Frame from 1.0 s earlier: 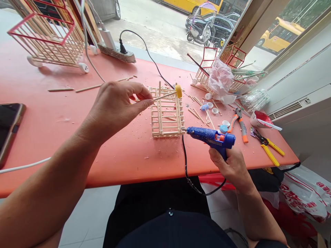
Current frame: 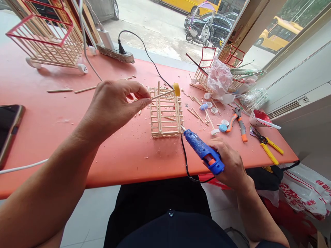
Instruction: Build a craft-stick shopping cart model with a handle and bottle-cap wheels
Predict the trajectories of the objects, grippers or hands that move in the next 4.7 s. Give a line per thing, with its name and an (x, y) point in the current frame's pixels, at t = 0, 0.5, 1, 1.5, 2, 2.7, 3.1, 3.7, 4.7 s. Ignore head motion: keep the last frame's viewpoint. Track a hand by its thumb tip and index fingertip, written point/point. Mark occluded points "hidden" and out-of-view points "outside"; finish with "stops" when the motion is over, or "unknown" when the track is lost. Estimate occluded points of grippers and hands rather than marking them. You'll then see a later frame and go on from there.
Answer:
blue hot glue gun: (204, 150) (235, 128) (241, 127) (244, 130) stops
stick axle with two yellow bottle-cap wheels: (156, 96) (153, 96) (157, 101) (170, 116) (171, 119) (171, 125) stops
left hand: (151, 98)/(149, 100) (150, 96)/(146, 97) (154, 101)/(152, 102) (165, 112)/(164, 122) (169, 115)/(167, 117) (146, 134)/(146, 118) (147, 133)/(147, 123) stops
right hand: (204, 157)/(204, 149) (232, 139)/(238, 129) (238, 133)/(245, 131) (229, 124)/(233, 112) (190, 125)/(189, 114) (189, 128)/(187, 120) (187, 129)/(186, 121) stops

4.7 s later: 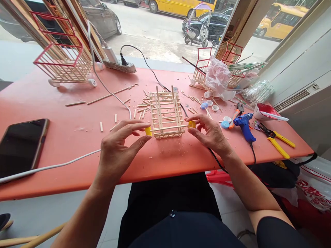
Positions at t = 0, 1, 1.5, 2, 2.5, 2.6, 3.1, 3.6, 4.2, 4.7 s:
left hand: (150, 135)/(151, 125) (155, 138)/(165, 132) (158, 138)/(165, 128) (165, 139)/(170, 128) (164, 139)/(170, 132) (164, 139)/(170, 130) (161, 140)/(168, 126) (153, 136)/(165, 129) (153, 136)/(165, 131) (153, 136)/(167, 132)
right hand: (186, 128)/(187, 122) (187, 133)/(180, 127) (181, 137)/(178, 128) (178, 139)/(175, 129) (178, 139)/(174, 130) (177, 139)/(173, 131) (184, 133)/(180, 126) (187, 127)/(184, 126) (185, 126)/(182, 128) (185, 125)/(181, 128)

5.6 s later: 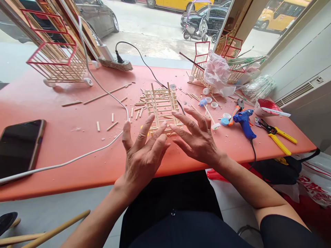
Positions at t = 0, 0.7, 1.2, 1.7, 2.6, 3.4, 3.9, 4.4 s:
right hand: (174, 139)/(170, 129) (174, 138)/(171, 128) (173, 140)/(169, 128) (177, 139)/(175, 128) (172, 144)/(169, 128) (181, 136)/(179, 122) (174, 145)/(172, 128) (176, 142)/(176, 128)

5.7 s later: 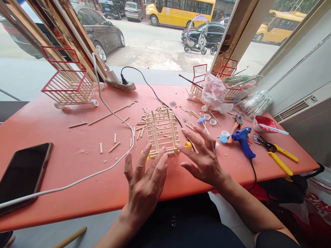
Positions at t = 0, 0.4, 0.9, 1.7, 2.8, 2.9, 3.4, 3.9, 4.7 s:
left hand: (163, 165)/(169, 155) (163, 165)/(169, 154) (164, 165)/(169, 155) (156, 168)/(162, 158) (156, 166)/(157, 153) (154, 167)/(153, 154) (148, 162)/(138, 146) (153, 161)/(137, 145) (156, 160)/(140, 138)
right hand: (178, 163)/(177, 147) (182, 161)/(181, 150) (182, 158)/(180, 149) (167, 174)/(164, 152) (171, 171)/(169, 151) (173, 170)/(170, 148) (197, 142)/(191, 123) (194, 140)/(185, 137) (184, 145)/(183, 142)

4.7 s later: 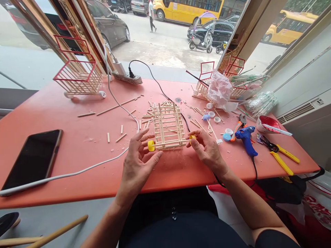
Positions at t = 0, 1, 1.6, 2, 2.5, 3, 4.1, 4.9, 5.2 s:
stick axle with two yellow bottle-cap wheels: (172, 143) (172, 142) (173, 143) (173, 143) (173, 142) (173, 143) (173, 143) (172, 144) (165, 146)
left hand: (162, 151)/(148, 130) (161, 148)/(155, 135) (163, 149)/(155, 135) (162, 149)/(155, 135) (162, 145)/(155, 132) (165, 141)/(157, 132) (164, 142)/(153, 131) unknown
right hand: (190, 139)/(188, 137) (193, 140)/(199, 150) (193, 139)/(199, 150) (193, 139)/(199, 149) (186, 141)/(186, 135) (184, 139)/(185, 137) (183, 137)/(185, 138) (188, 131)/(187, 145) (188, 142)/(182, 153)

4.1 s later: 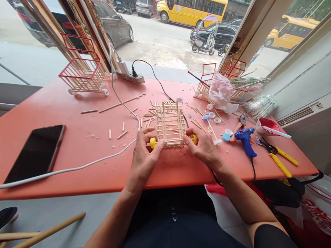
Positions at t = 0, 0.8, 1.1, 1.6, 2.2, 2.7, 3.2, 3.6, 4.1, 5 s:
stick axle with two yellow bottle-cap wheels: (173, 141) (172, 142) (165, 144) (148, 139) (149, 137) (147, 126) (163, 116) stops
unpainted wooden stick cart basket: (171, 125) (174, 126) (174, 129) (170, 136) stops
right hand: (183, 136)/(185, 138) (189, 130)/(187, 144) (188, 140)/(181, 151) (164, 180)/(158, 154) (196, 119)/(190, 114) (191, 132)/(188, 129) (186, 146)/(183, 145) (190, 139)/(188, 137) (189, 141)/(188, 129) (210, 129)/(205, 121)

